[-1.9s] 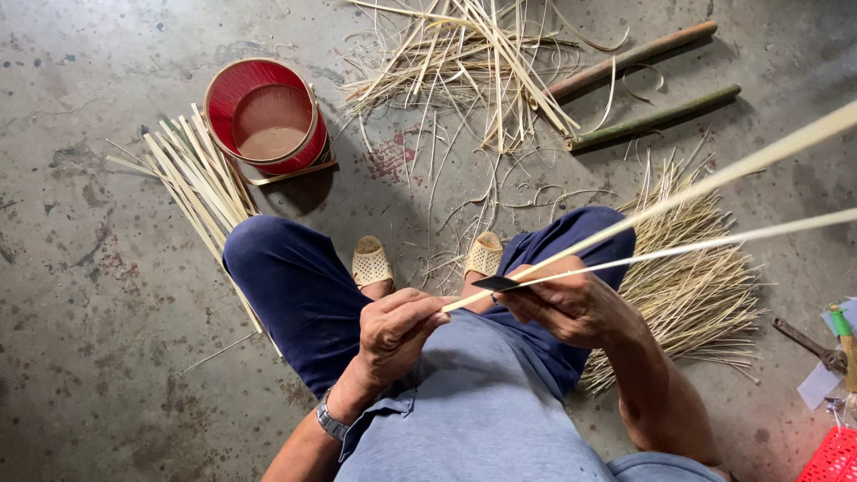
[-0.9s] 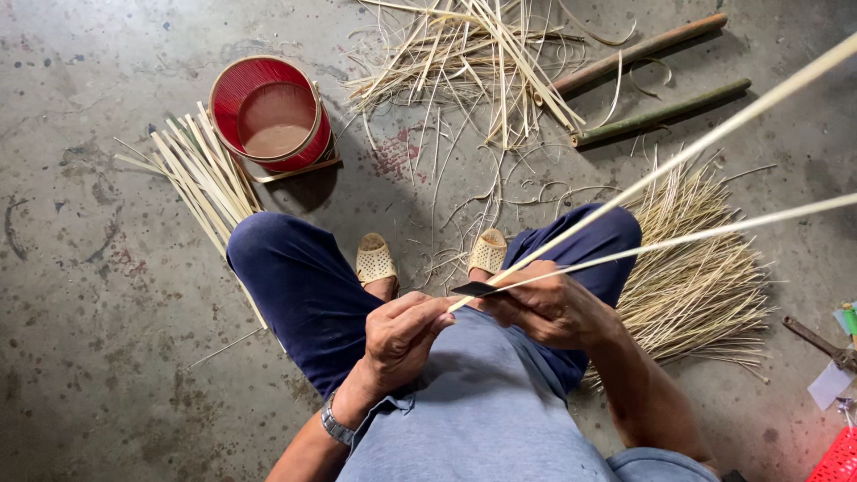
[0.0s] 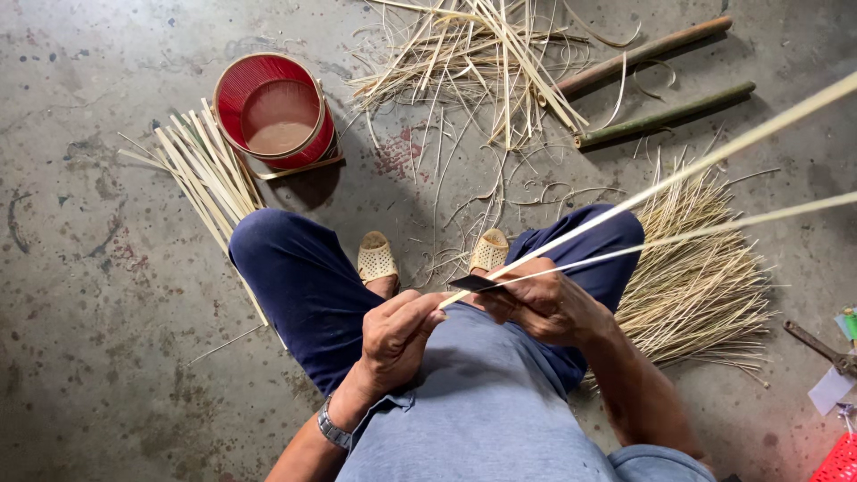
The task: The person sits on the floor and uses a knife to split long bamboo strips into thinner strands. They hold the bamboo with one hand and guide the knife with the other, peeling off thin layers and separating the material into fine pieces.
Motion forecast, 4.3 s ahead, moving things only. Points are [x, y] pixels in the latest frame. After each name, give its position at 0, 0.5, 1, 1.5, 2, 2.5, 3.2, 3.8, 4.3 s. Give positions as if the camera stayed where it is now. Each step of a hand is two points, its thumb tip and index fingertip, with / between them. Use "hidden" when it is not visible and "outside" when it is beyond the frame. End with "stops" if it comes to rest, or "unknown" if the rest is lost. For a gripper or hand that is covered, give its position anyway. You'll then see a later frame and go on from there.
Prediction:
knife with wooden handle: [479, 285] [467, 292] [462, 307] [456, 314] [550, 274] [522, 269] [636, 325] [701, 335] [617, 345]
long bamboo strip: [636, 201] [644, 179] [593, 182] [506, 184] [441, 128] [424, 109] [303, 50] [308, 5] [398, 106]
thin bamboo strand: [676, 240] [671, 243] [645, 213] [548, 165] [456, 136] [448, 133] [566, 280] [681, 261] hidden
left hand: [444, 310]/[447, 293] [441, 311]/[458, 284] [515, 298]/[537, 278] [504, 224]/[516, 218] [461, 144]/[469, 134] [459, 155]/[466, 142] [311, 32]/[314, 27] outside [411, 140]/[421, 127]
right hand: [490, 304]/[470, 288] [479, 315]/[459, 305] [478, 328]/[467, 322] [469, 330]/[454, 322] [514, 260]/[507, 251] [478, 252]/[477, 249] [601, 322]/[606, 318] [677, 311]/[682, 313] [617, 311]/[615, 320]

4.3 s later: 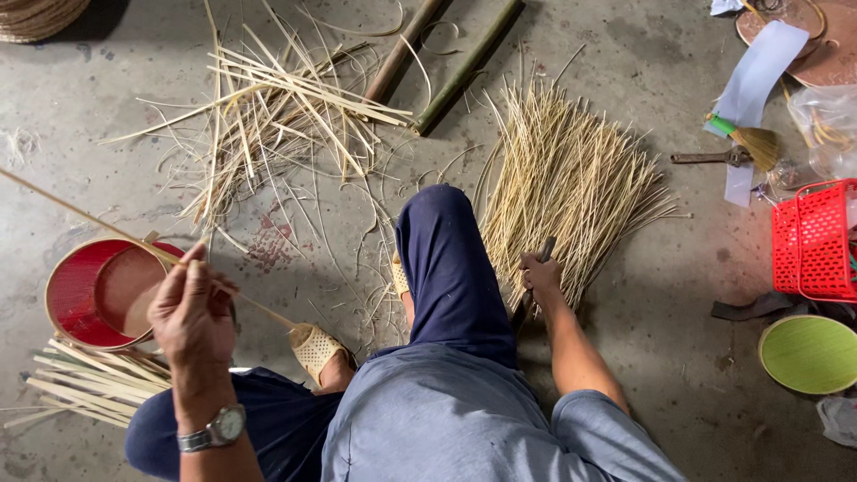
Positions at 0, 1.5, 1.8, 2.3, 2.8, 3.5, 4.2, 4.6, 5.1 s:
knife with wooden handle: [536, 274] [416, 306] [430, 282] [427, 320] [394, 387] [391, 388] [388, 377] [383, 372] [387, 355]
long bamboo strip: [154, 250] [202, 266] [245, 275] [277, 374] [290, 378] [285, 379] [303, 389] [322, 383] [354, 366]
thin bamboo strand: hidden hidden hidden hidden hidden hidden hidden [383, 374] [420, 352]
left hand: [194, 267]/[198, 248] [253, 274]/[268, 252] [349, 335]/[317, 310] [362, 386]/[343, 367] [364, 407]/[344, 385] [365, 412]/[344, 388] [346, 399]/[329, 362] [357, 389]/[344, 364] [352, 379]/[337, 362]
right hand: [516, 247]/[520, 255] [385, 306]/[383, 310] [401, 300]/[405, 302] [411, 336]/[395, 325] [399, 398]/[372, 395] [399, 395]/[365, 395] [382, 391]/[364, 376] [380, 389]/[355, 381] [406, 369]/[382, 360]

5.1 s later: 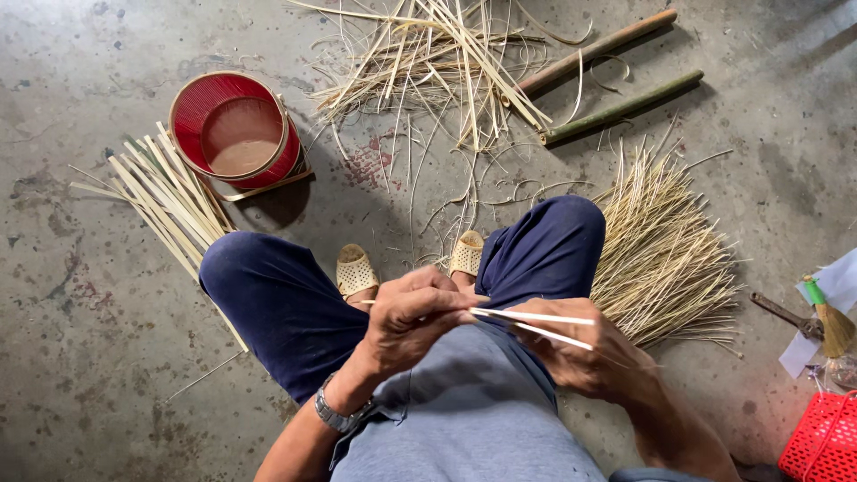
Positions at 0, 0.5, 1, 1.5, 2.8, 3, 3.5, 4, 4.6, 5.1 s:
knife with wooden handle: [509, 320] [528, 319] [505, 321] [523, 319] [478, 311] [489, 304] [478, 306] [496, 295] [467, 309] [485, 295]
long bamboo strip: [479, 312] [504, 315] [521, 312] [563, 310] [575, 290] [582, 289] [582, 284] [582, 278] [592, 262] [591, 268]
thin bamboo strand: [552, 335] [597, 335] [612, 328] [661, 337] [658, 293] [666, 306] [658, 284] [664, 294] [654, 260] [660, 256]
left hand: [474, 322]/[478, 299] [462, 324]/[456, 302] [478, 330]/[471, 311] [456, 328]/[456, 307] [471, 323]/[471, 301] [456, 323]/[457, 298] [465, 317]/[465, 303] [459, 320]/[457, 293] [461, 320]/[454, 311] [445, 322]/[450, 301]
right hand: [515, 341]/[507, 322] [530, 335]/[523, 321] [509, 336]/[497, 321] [518, 332]/[512, 322] [494, 329]/[480, 310] [503, 327]/[490, 307] [485, 323]/[471, 300] [499, 310]/[489, 295] [478, 328]/[464, 308] [488, 311]/[472, 291]

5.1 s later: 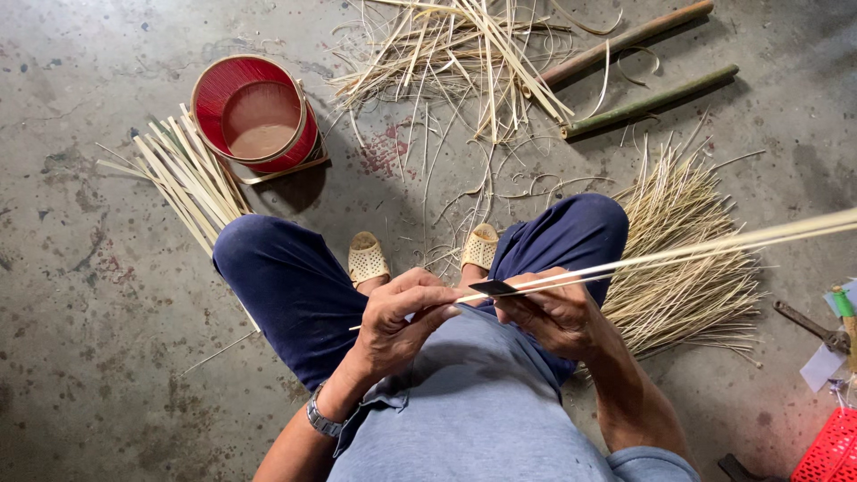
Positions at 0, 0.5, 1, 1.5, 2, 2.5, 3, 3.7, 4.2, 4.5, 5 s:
knife with wooden handle: [498, 289] [478, 302] [489, 293] [470, 296] [474, 289] [476, 285] [459, 284] [446, 283] [448, 276] [432, 292] [513, 252]
long bamboo strip: [609, 266] [619, 263] [625, 255] [635, 237] [633, 193] [645, 158] [599, 172] [527, 160] [511, 156] [508, 107] [430, 99]
thin bamboo strand: [683, 257] [672, 292] [678, 258] [662, 286] [672, 244] [618, 150] [626, 229] [570, 167] [545, 157] [541, 109] [454, 121]
left hand: [457, 314]/[462, 294] [466, 314]/[463, 302] [449, 315]/[448, 299] [463, 310]/[463, 296] [450, 314]/[449, 298] [430, 272]/[456, 227] [518, 274]/[544, 249] [503, 231]/[500, 236] [503, 199]/[509, 208] [499, 143]/[514, 151] [451, 118]/[459, 122]
right hand: [500, 306]/[485, 285] [487, 320]/[474, 305] [497, 313]/[486, 292] [478, 317]/[468, 306] [480, 311]/[469, 298] [473, 305]/[462, 289] [478, 300]/[462, 290] [455, 297]/[448, 294] [454, 288]/[458, 292] [443, 302]/[437, 302] [482, 226]/[476, 209]

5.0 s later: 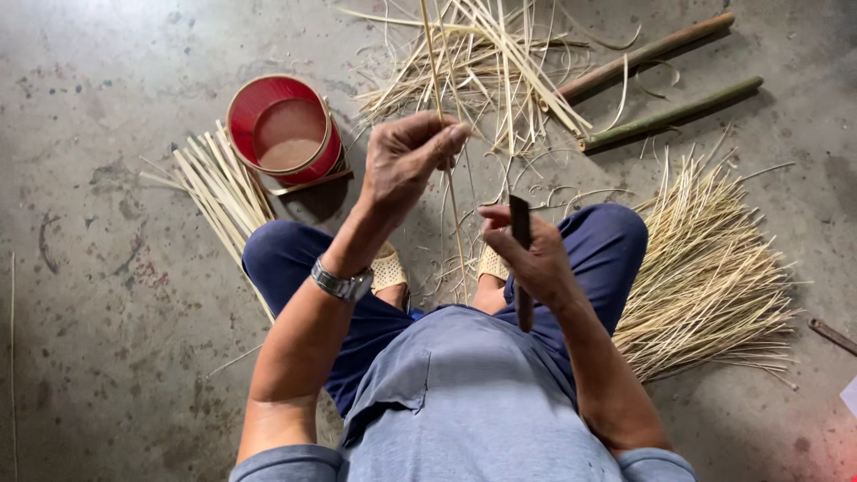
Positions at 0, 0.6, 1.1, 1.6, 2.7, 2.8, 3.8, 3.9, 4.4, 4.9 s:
knife with wooden handle: [522, 261] [533, 223] [537, 294] [536, 302] [599, 328] [594, 328] [555, 336] [551, 341] [535, 339] [532, 349]
long bamboo strip: [439, 114] [321, 107] [319, 136] [339, 157] [379, 218] [375, 213] [468, 280] [461, 279] [449, 278] [441, 276]
thin bamboo strand: [462, 134] [487, 108] hidden hidden hidden hidden hidden hidden hidden hidden
left hand: [459, 132]/[468, 135] [362, 133]/[375, 125] [336, 138]/[351, 133] [339, 148]/[354, 144] [197, 130]/[198, 127] [175, 121]/[171, 113] [515, 341]/[518, 311] [515, 348]/[514, 317] [510, 339]/[510, 313] [507, 341]/[506, 314]
right hand: [491, 236]/[486, 219] [500, 162]/[501, 182] [495, 263]/[489, 279] [500, 257]/[490, 263] [555, 299]/[559, 306] [559, 288]/[555, 293] [552, 347]/[540, 321] [546, 353]/[534, 323] [543, 355]/[525, 322] [537, 354]/[520, 322]

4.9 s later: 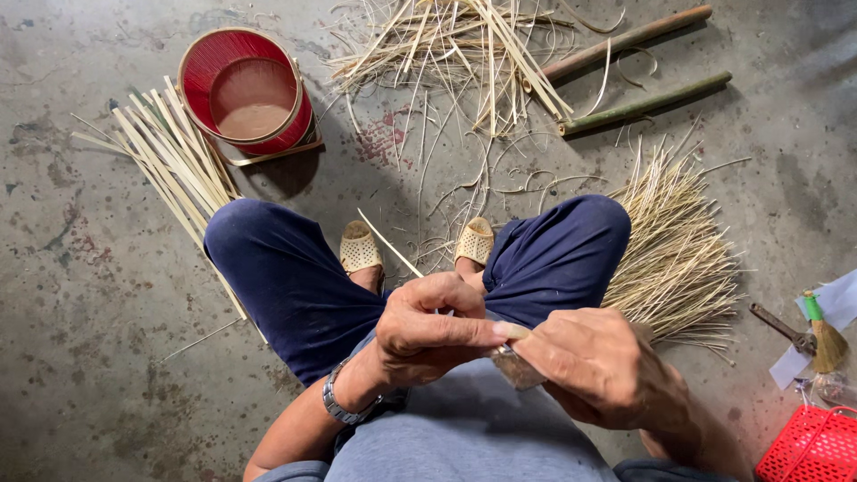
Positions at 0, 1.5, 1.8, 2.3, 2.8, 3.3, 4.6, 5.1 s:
knife with wooden handle: [525, 367] [518, 369] [518, 370] [565, 377] [562, 375] [562, 375] [520, 354] [516, 351]
long bamboo strip: [431, 284] [419, 299] [424, 298] [433, 301] [434, 304] [435, 303] [433, 306] [439, 318]
left hand: [500, 358]/[504, 335] [495, 373]/[496, 348] [493, 367]/[494, 348] [491, 381]/[489, 363] [490, 377]/[486, 360] [492, 378]/[489, 358] [481, 360]/[483, 328] [485, 354]/[486, 324]
right hand: [528, 369]/[516, 340] [533, 380]/[516, 355] [537, 383]/[516, 344] [533, 382]/[515, 348] [532, 386]/[514, 347] [531, 389]/[512, 346] [524, 367]/[516, 341] [520, 361]/[510, 338]

